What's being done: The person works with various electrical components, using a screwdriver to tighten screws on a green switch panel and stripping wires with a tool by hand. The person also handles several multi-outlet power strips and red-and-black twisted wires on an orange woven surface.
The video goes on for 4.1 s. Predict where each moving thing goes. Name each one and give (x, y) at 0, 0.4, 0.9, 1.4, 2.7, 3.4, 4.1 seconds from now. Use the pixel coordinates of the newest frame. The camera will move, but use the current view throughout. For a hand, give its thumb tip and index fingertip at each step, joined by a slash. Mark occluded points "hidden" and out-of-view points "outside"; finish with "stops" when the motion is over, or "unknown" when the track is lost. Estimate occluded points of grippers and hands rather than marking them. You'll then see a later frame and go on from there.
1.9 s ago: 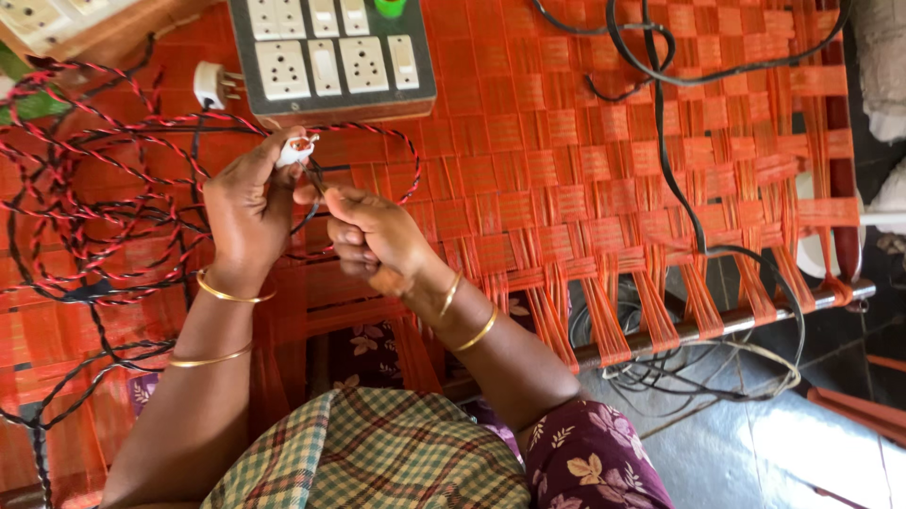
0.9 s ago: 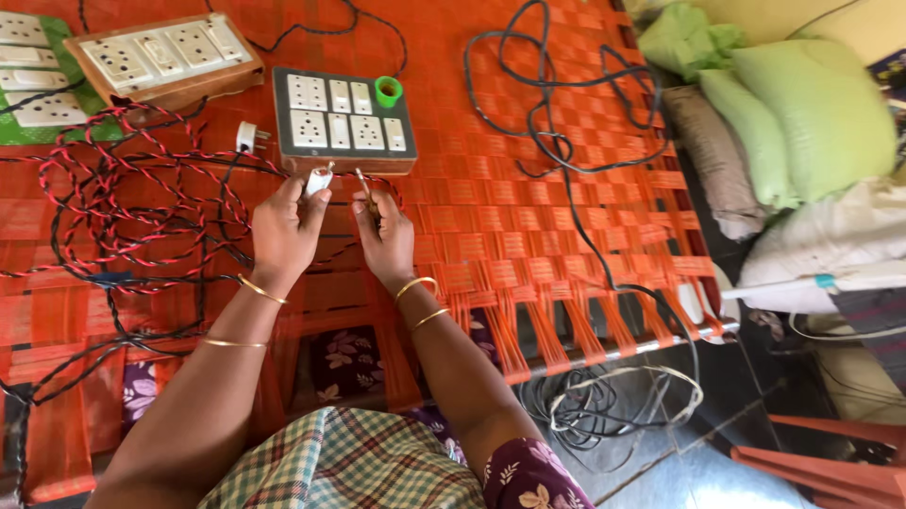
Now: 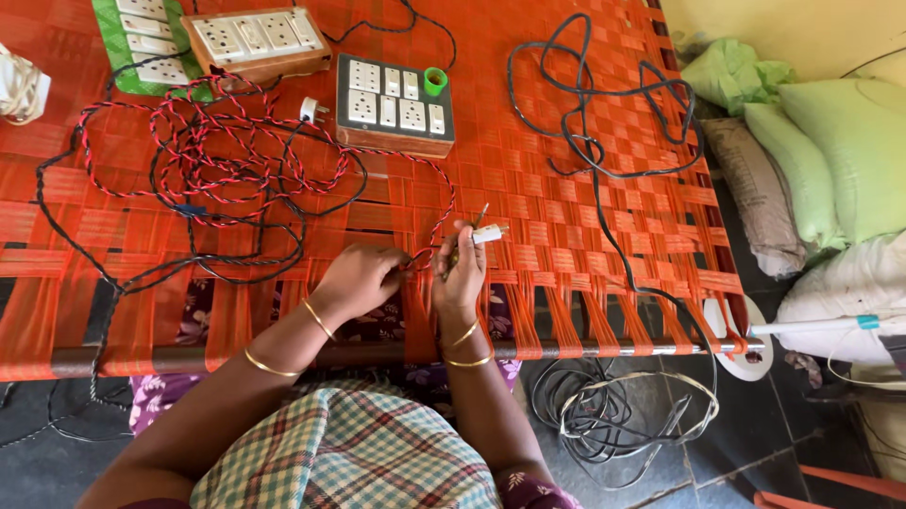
small white plug: (487, 235) (490, 273) (529, 305) (515, 301) (483, 211) (480, 181) (489, 163)
red-and-black twisted wire: (234, 163) (212, 166) (218, 167) (224, 170) (202, 187) (214, 172) (217, 166)
yellow screwdriver: (477, 223) (488, 254) (540, 277) (519, 267) (514, 231) (504, 213) (508, 215)
left hand: (407, 278)/(405, 266) (398, 268)/(389, 260) (409, 289)/(399, 276) (404, 283)/(394, 271) (268, 304)/(241, 299) (322, 314)/(314, 311) (115, 69)/(83, 46)
right hand: (471, 232)/(459, 228) (484, 278)/(487, 254) (535, 285)/(525, 284) (506, 275)/(497, 275) (501, 234)/(523, 216) (512, 229)/(507, 220) (510, 234)/(507, 222)

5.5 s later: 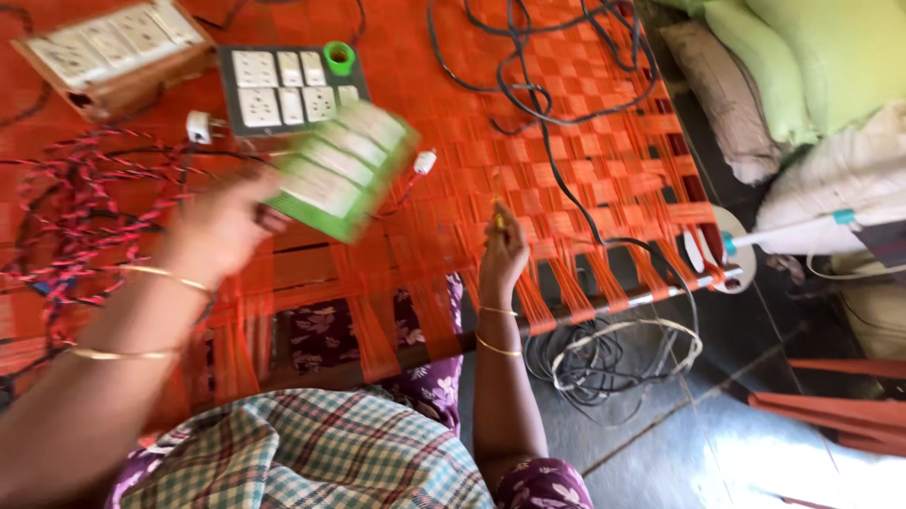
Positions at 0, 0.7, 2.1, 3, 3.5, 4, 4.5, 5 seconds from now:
yellow screwdriver: (498, 212) (522, 210) (345, 270) (268, 318) (218, 290) (188, 316) (330, 221) (457, 205)
green switch panel: (340, 170) (437, 221) (347, 240) (126, 312) (92, 285) (100, 289) (190, 280) (307, 278)
left hand: (274, 174)/(292, 185) (427, 280)/(421, 288) (273, 240)/(300, 238) (172, 208)/(218, 255) (123, 206)/(190, 240) (129, 203)/(194, 242) (198, 216)/(232, 242) (245, 224)/(277, 240)
right hand: (491, 223)/(493, 207) (515, 232)/(535, 217) (324, 297)/(343, 294) (279, 317)/(276, 294) (234, 304)/(224, 279) (214, 332)/(204, 307) (345, 242)/(342, 234) (443, 226)/(454, 193)

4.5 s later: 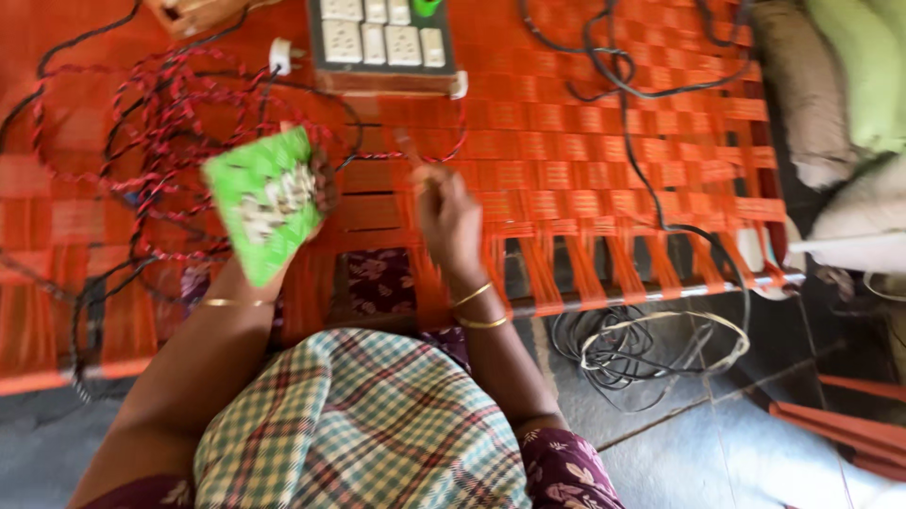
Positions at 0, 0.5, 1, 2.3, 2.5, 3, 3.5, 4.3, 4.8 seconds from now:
red-and-black twisted wire: (163, 134) (163, 134) (163, 134) (163, 134) (163, 134) (163, 134) (163, 134) (163, 134) (171, 188)
yellow screwdriver: (415, 160) (531, 161) (552, 196) stops
green switch panel: (266, 202) (373, 214) (445, 234) (489, 245) (507, 233) (493, 202) stops
left hand: (276, 140)/(307, 169) (322, 154)/(348, 174) (377, 222)/(366, 227) (306, 306)/(301, 282) (315, 282)/(311, 255) (323, 242)/(321, 215) (250, 330)/(237, 295) (325, 213)/(316, 176) (313, 256)/(304, 252)
right hand: (422, 184)/(420, 175) (512, 182)/(530, 149) (505, 220)/(494, 208) (555, 237)/(538, 223) (569, 241)/(556, 229) (547, 224)/(548, 215) (498, 271)/(544, 237) (474, 285)/(485, 263) (469, 292)/(473, 276)

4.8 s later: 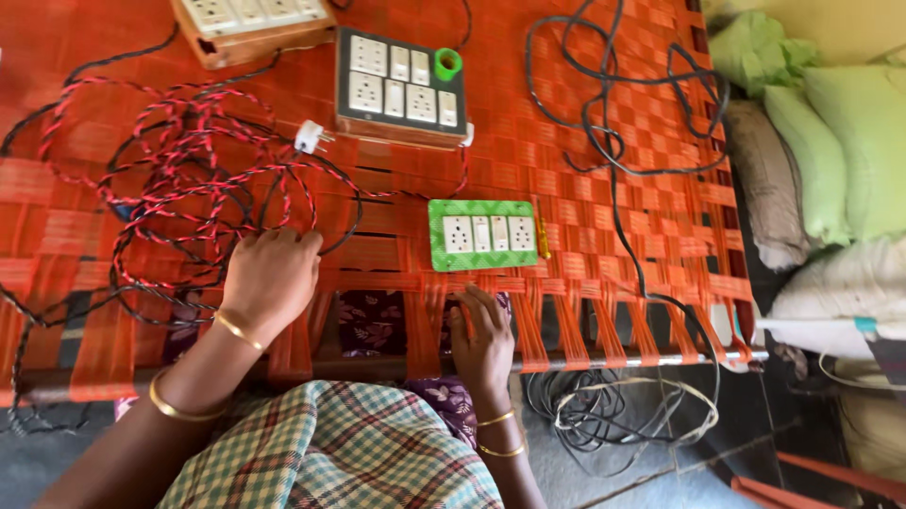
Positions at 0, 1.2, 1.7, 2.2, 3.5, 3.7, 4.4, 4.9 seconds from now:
small white plug: (467, 136) (436, 294) (532, 293) (653, 291) stops
red-and-black twisted wire: (184, 177) (184, 215) (227, 207) (191, 199) (206, 236) (222, 242) (194, 251) (205, 261)
left hand: (313, 258)/(304, 253) (263, 297)/(268, 270) (274, 313)/(268, 288) (340, 347)/(329, 331) (361, 372)/(338, 361) (355, 388)/(326, 373) (309, 403)/(291, 375) (370, 407)/(348, 386)
right hand: (458, 309)/(463, 293) (549, 336)/(553, 340) (710, 227)/(720, 201) (390, 374)/(385, 324) (423, 362)/(421, 310) (445, 354)/(436, 356) (705, 340)/(719, 330) (426, 408)/(419, 389)

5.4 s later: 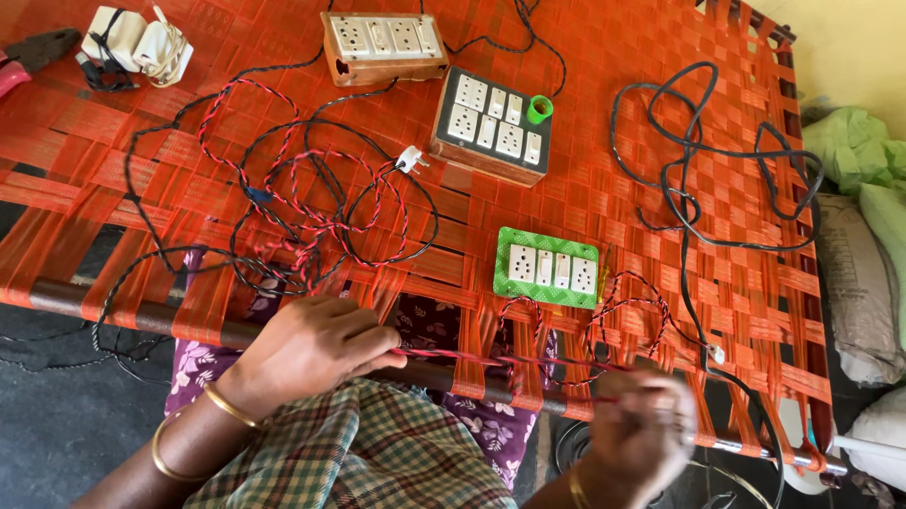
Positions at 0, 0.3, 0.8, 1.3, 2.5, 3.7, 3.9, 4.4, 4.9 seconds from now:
red-and-black twisted wire: (340, 262) (357, 272) (368, 268) (379, 279) (422, 336) (511, 339) (517, 344) (540, 357) (577, 321)
left hand: (402, 371)/(378, 347) (394, 350)/(377, 335) (262, 203)/(251, 215) (302, 246)/(304, 227) (304, 237)/(288, 231) (395, 360)/(390, 344) (377, 332)/(364, 318) (311, 251)/(303, 239) (373, 297)/(375, 291)
right hand: (652, 393)/(644, 388) (817, 459)/(811, 443) (833, 444)/(846, 437) (658, 334)/(688, 323) (839, 494)/(812, 484) (489, 387)/(471, 380) (698, 393)/(686, 407) outside (623, 352)/(636, 332)

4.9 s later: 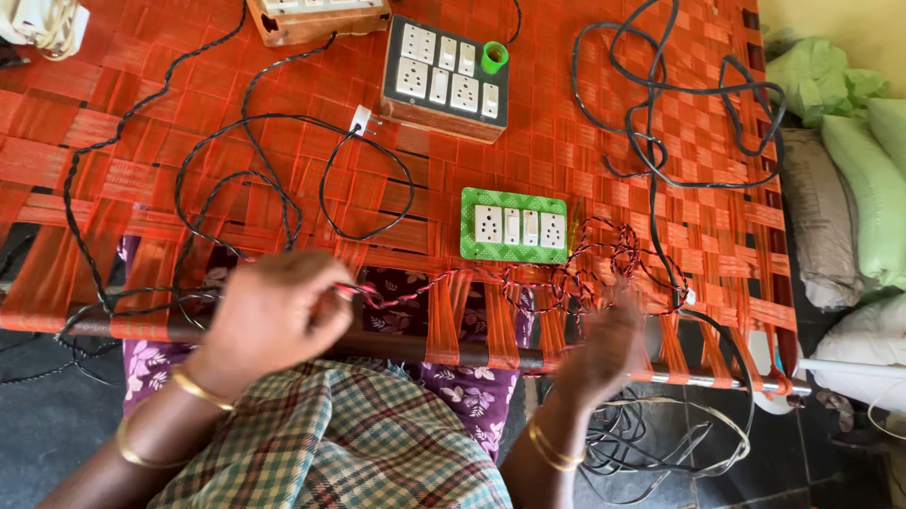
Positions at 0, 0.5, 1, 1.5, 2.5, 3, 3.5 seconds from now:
red-and-black twisted wire: (552, 287) (559, 292) (541, 287) (558, 289) (575, 297) stops
black cord with white plug: (241, 191) (241, 191) (241, 191) (241, 191) (262, 173) (229, 126) (232, 130)
left hand: (336, 286)/(338, 279) (379, 324)/(370, 312) (356, 314)/(346, 300) (342, 289)/(332, 271) (279, 241)/(227, 178) (230, 174)/(173, 112) (229, 185)/(166, 105)
right hand: (601, 311)/(613, 290) (458, 320)/(453, 301) (523, 313)/(560, 270) (482, 327)/(470, 319) (568, 268)/(565, 259) (579, 271)/(579, 258) (574, 286)/(576, 272)

